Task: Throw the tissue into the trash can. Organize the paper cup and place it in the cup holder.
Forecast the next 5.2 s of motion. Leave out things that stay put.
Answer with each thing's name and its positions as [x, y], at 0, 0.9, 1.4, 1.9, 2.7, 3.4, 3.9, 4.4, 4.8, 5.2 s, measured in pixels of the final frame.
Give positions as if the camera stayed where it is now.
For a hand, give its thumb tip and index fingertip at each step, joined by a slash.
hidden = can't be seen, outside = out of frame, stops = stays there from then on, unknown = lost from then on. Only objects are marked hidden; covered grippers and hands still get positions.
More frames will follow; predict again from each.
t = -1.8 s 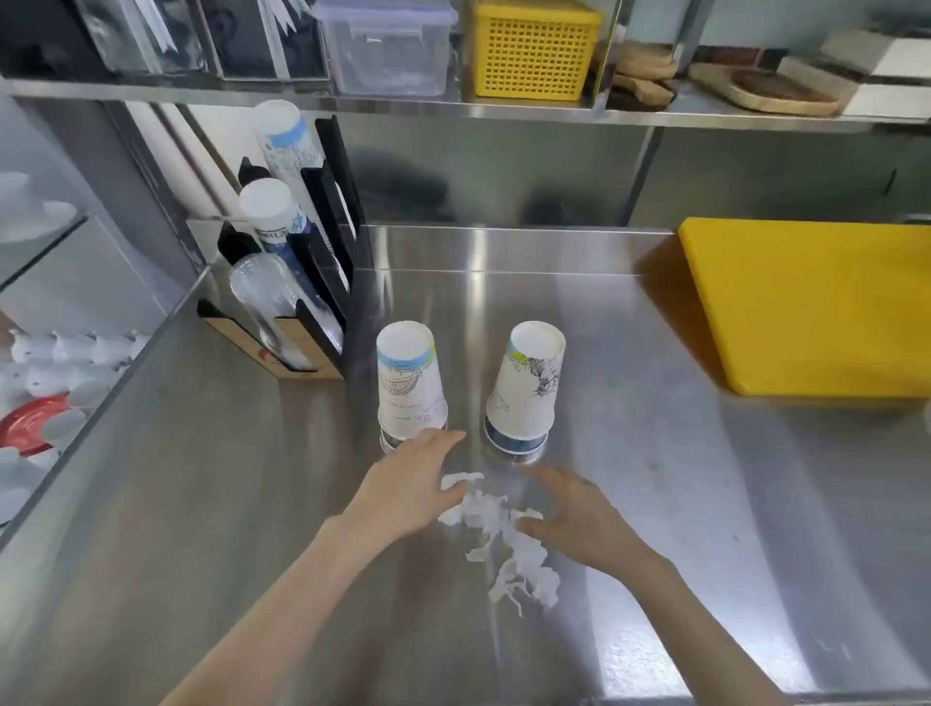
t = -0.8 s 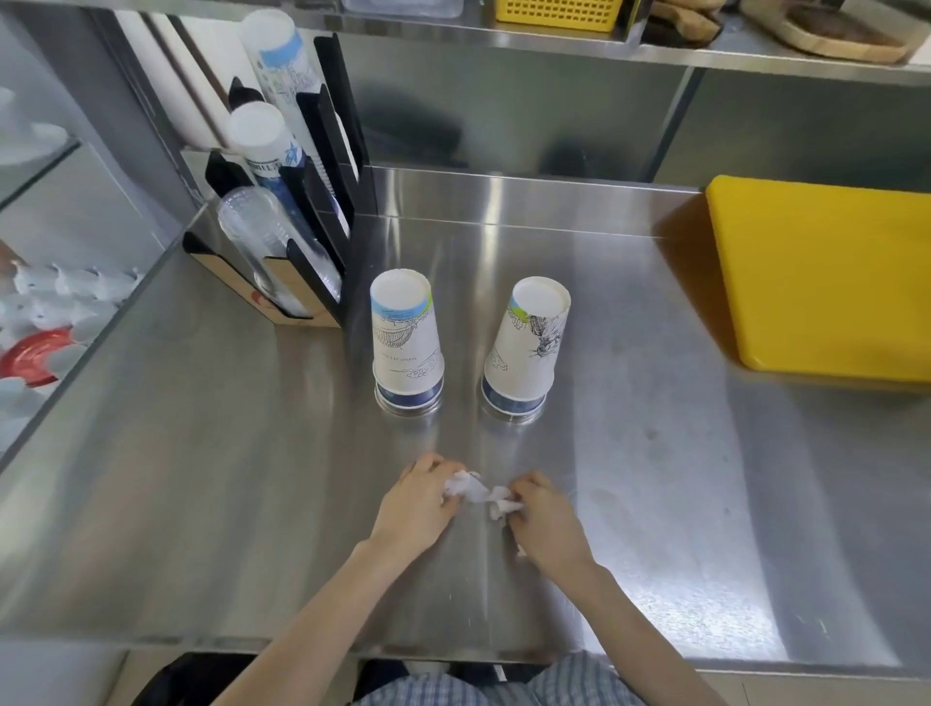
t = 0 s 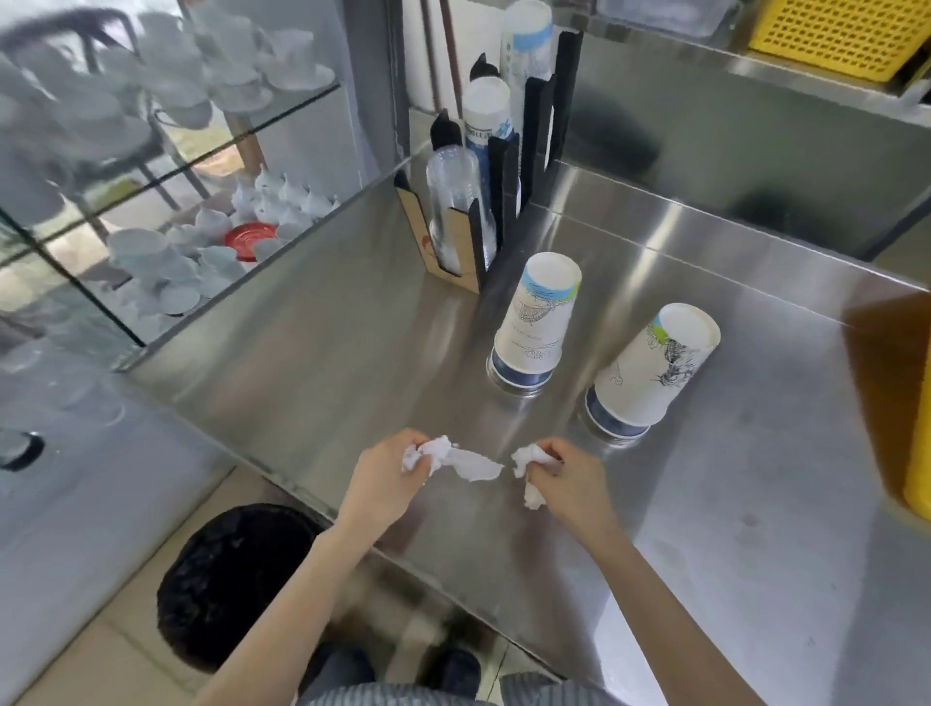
crumpled white tissue: [477, 464] [92, 588] [99, 586] [210, 589] [252, 603] [252, 603] [252, 603] [252, 603] hidden hidden
left hand: [426, 450]/[431, 456] outside/[5, 593] [8, 627]/[12, 624] [160, 612]/[172, 605] [225, 614]/[215, 600] [83, 603]/[67, 563] outside [164, 416]/[144, 322] [400, 378]/[379, 292] [493, 356]/[473, 281]
right hand: [535, 466]/[522, 470] [125, 556]/[116, 556] [124, 569]/[118, 572] [221, 581]/[221, 587] [246, 608]/[256, 584] [118, 605]/[127, 540] [49, 530]/[66, 443] [231, 423]/[272, 336] [447, 391]/[493, 320] [531, 352]/[566, 293]

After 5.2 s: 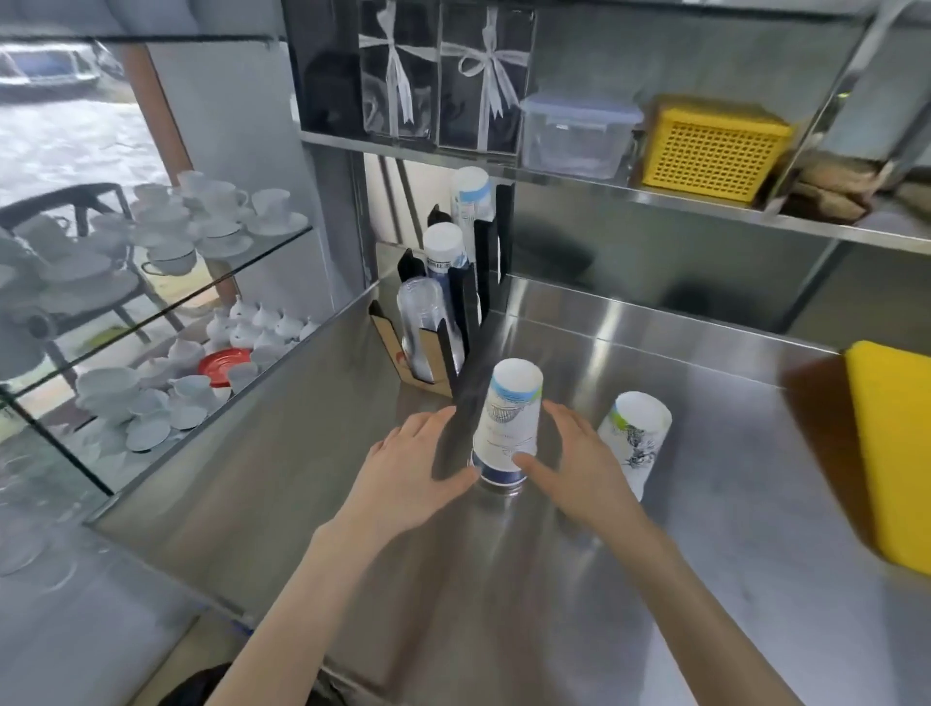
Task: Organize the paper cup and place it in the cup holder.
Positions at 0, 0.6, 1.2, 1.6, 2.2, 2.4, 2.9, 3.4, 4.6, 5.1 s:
white paper cup with blue band: [509, 415] [511, 417] [532, 343] [510, 407] [508, 490] [516, 490] [516, 490] [516, 490] hidden hidden
white paper cup with green patch and drawing: [633, 441] [633, 441] [633, 441] [633, 441] [633, 441] [633, 441] [624, 440] [647, 377] [461, 470] [465, 463]
left hand: [481, 458]/[455, 390] [510, 418]/[496, 376] [525, 350]/[508, 297] [506, 426]/[494, 367] [513, 506]/[499, 456] [534, 472]/[520, 410] [635, 437]/[636, 383] [648, 372]/[649, 319] [468, 475]/[460, 421] [507, 402]/[487, 359]
right hand: [515, 449]/[538, 392] [520, 412]/[546, 380] [565, 352]/[563, 305] [557, 420]/[539, 379] [538, 509]/[533, 460] [593, 500]/[589, 471] [629, 457]/[655, 421] [658, 396]/[684, 357] [492, 490]/[490, 442] [527, 416]/[555, 382]

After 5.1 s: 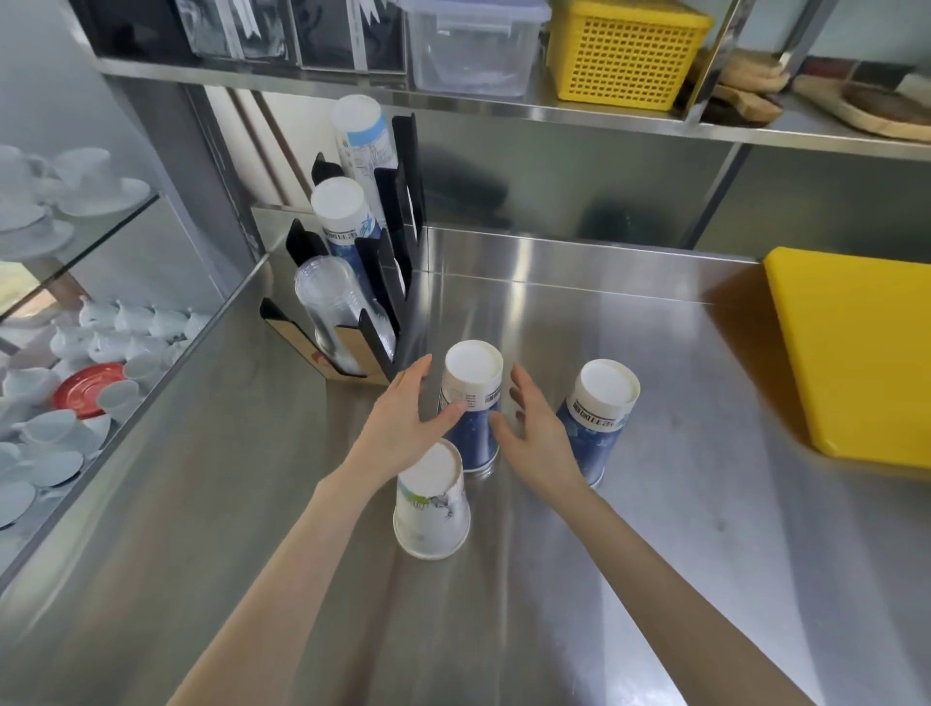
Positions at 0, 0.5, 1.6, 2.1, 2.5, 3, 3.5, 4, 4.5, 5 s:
dark blue paper cup with white base: [471, 406] [482, 385] [476, 355] [445, 297] [430, 305] [472, 306] [558, 452] [564, 513] [558, 519] [558, 519]
dark blue paper cup with white base: [596, 421] [596, 421] [596, 421] [596, 421] [596, 421] [596, 421] [596, 421] [596, 421] [596, 421] [612, 390]
left hand: [463, 401]/[428, 349] [482, 373]/[463, 328] [479, 325]/[444, 273] [442, 263]/[409, 218] [420, 267]/[388, 224] [480, 274]/[443, 214] [586, 447]/[564, 373] [598, 521]/[574, 445] [577, 406]/[555, 360] [615, 392]/[590, 342]
right hand: [489, 409]/[511, 361] [493, 381]/[507, 332] [447, 427]/[499, 358] [453, 445]/[487, 395] [450, 467]/[474, 424] [518, 350]/[567, 278] [570, 465]/[593, 407] [580, 531]/[598, 480] [641, 426]/[653, 390] [614, 384]/[635, 344]

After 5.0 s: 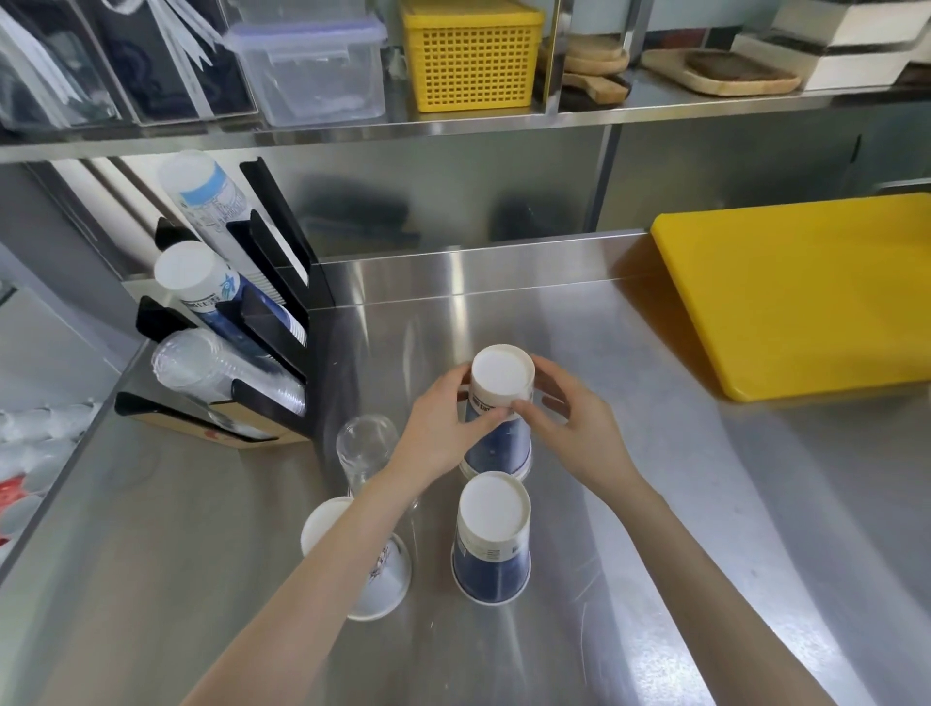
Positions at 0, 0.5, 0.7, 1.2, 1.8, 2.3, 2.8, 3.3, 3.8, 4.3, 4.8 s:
dark blue paper cup with white base: [499, 410] [509, 355] [506, 325] [490, 444] [496, 530] stops
clear plastic cup: hidden [506, 458] [499, 448] [499, 448] [499, 448] [499, 448] [485, 423] [331, 359] [333, 447] [356, 435] [367, 427]
left hand: [512, 406]/[483, 358] [520, 345]/[486, 295] [517, 309]/[477, 250] [513, 448]/[460, 365] [503, 544]/[482, 467] [473, 450]/[466, 393] [491, 426]/[482, 384] [372, 338]/[351, 277] [357, 446]/[343, 400] [375, 462]/[348, 401] [392, 472]/[374, 436]
right hand: [510, 398]/[524, 352] [495, 432]/[531, 369] [491, 416]/[525, 349] [495, 543]/[519, 461] [507, 569]/[513, 504] [545, 450]/[547, 405] [523, 434]/[513, 390] [429, 322]/[396, 289] [399, 420]/[381, 402] [403, 444]/[402, 391] [383, 452]/[372, 390]

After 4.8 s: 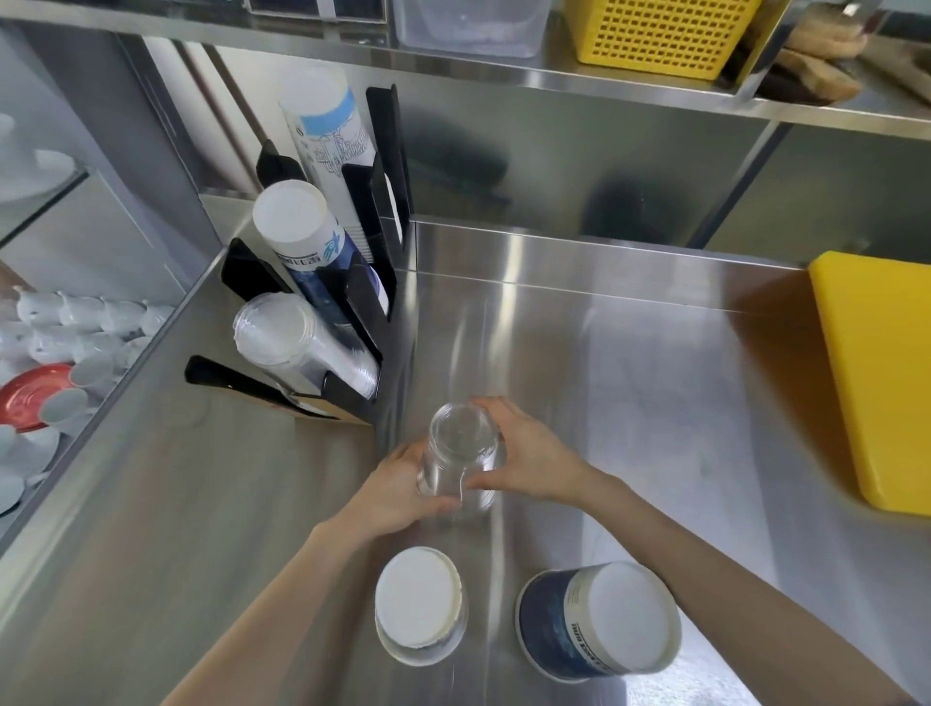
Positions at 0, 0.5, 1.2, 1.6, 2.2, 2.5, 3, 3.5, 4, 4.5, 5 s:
white paper cup with green patch and drawing: [420, 606] [420, 606] [420, 606] [420, 606] [420, 606] [420, 606] [420, 606] [430, 599] [425, 589] [391, 434] [321, 182]
clear plastic cup: [460, 454] [483, 404] [221, 316] [263, 316] [282, 340] stops
left hand: [469, 503]/[448, 445] [488, 472]/[467, 388] [238, 395]/[219, 287] [278, 375]/[262, 303] [267, 363]/[246, 288] [262, 367]/[236, 278] [349, 595]/[325, 474] [420, 665]/[404, 561] [421, 670]/[396, 531] [390, 526]/[348, 385] [326, 283]/[265, 153]
right hand: [466, 481]/[463, 401] [487, 444]/[488, 334] [195, 369]/[184, 183] [238, 348]/[235, 234] [280, 356]/[289, 264] [282, 358]/[281, 281] [373, 596]/[408, 458] [414, 658]/[442, 556] [403, 636]/[439, 541] [376, 498]/[412, 389] [294, 200]/[337, 68]

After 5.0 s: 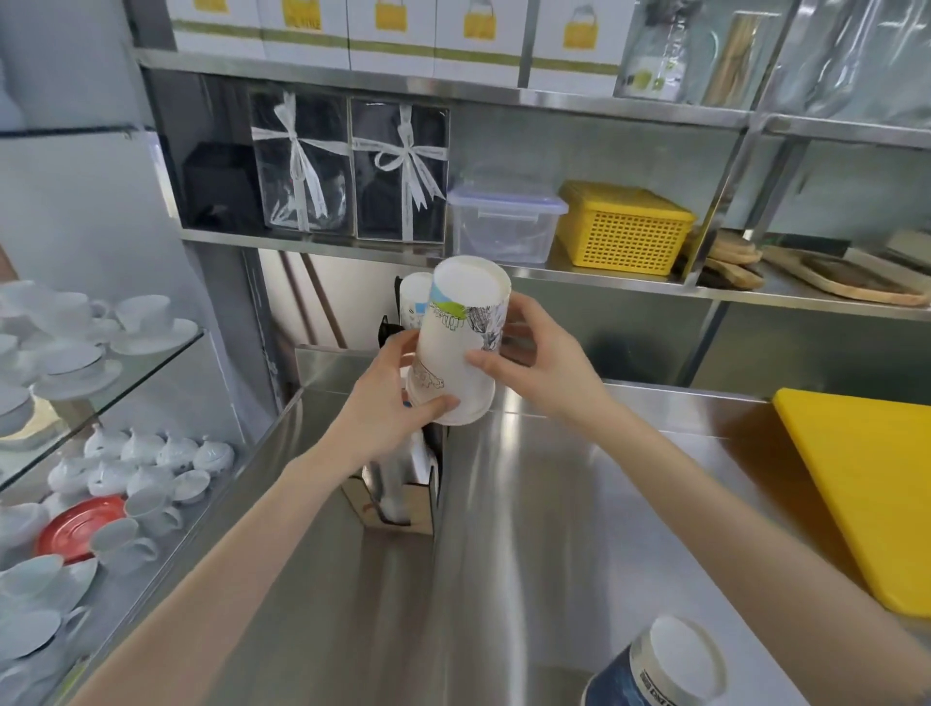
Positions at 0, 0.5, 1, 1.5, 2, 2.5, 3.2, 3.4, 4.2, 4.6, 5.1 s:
white paper cup with green patch and drawing: [460, 339] [420, 250] [422, 282] [420, 295] [423, 297] [423, 297] [423, 297] [423, 297] [423, 297] [423, 297] hidden
dark blue paper cup with white base: [655, 670] [655, 670] [655, 670] [655, 670] [655, 670] [655, 670] [654, 701] [655, 695] [573, 479] [476, 323] [405, 321]
left hand: [457, 394]/[424, 325] [422, 295]/[394, 244] [423, 313]/[406, 280] [418, 294]/[413, 258] [448, 331]/[431, 271] [574, 520]/[558, 422] outside/[628, 639] outside/[638, 660] [568, 523]/[541, 443] [462, 368]/[440, 304] [397, 354]/[381, 313]
right hand: [463, 348]/[482, 289] [422, 257]/[443, 212] [423, 297]/[436, 260] [431, 309]/[431, 269] [483, 366]/[494, 289] [640, 540]/[671, 432] outside/[710, 616] outside/[696, 654] [587, 494]/[599, 415] [479, 327]/[497, 261] [404, 309]/[419, 268]

